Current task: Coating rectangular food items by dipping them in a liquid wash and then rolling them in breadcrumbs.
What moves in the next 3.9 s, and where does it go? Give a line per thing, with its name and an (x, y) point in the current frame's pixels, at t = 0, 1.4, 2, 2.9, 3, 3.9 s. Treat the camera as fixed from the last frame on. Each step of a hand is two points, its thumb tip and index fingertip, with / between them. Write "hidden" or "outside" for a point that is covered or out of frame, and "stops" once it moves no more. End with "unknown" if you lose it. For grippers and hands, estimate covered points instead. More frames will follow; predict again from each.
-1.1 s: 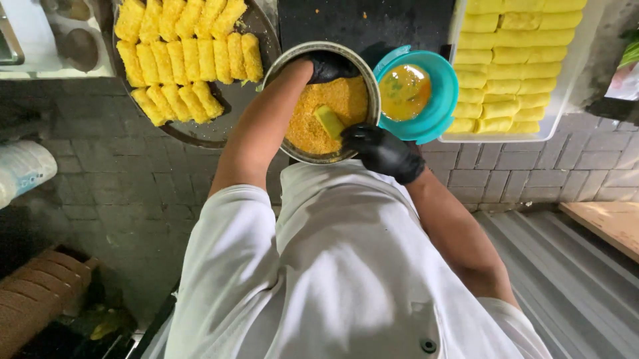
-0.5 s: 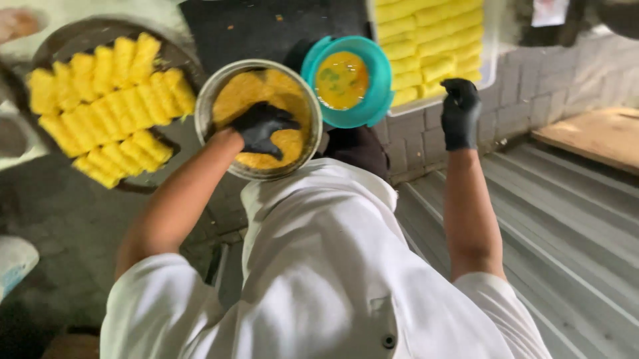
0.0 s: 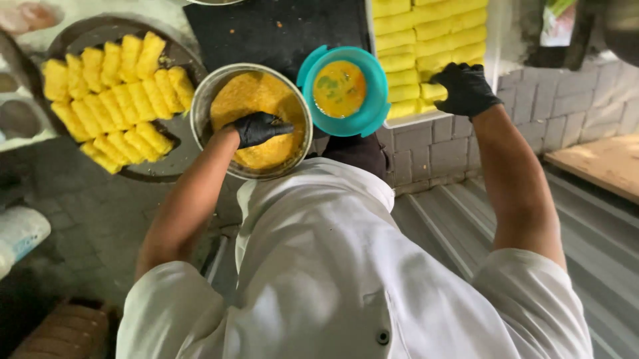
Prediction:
yellow food roll: hidden (136, 134) (164, 134) stops
yellow food roll: (435, 92) hidden (345, 114) (334, 104) (341, 100) hidden
left hand: (284, 131)/(281, 118) (117, 139)/(131, 136) (174, 135)/(167, 127) (268, 96)/(256, 72) (270, 96)/(260, 73) (283, 135)/(287, 129)
right hand: (432, 104)/(428, 79) (321, 95)/(325, 83) (337, 113)/(334, 105) (326, 108)/(324, 93) (334, 107)/(336, 92) (367, 133)/(360, 140)

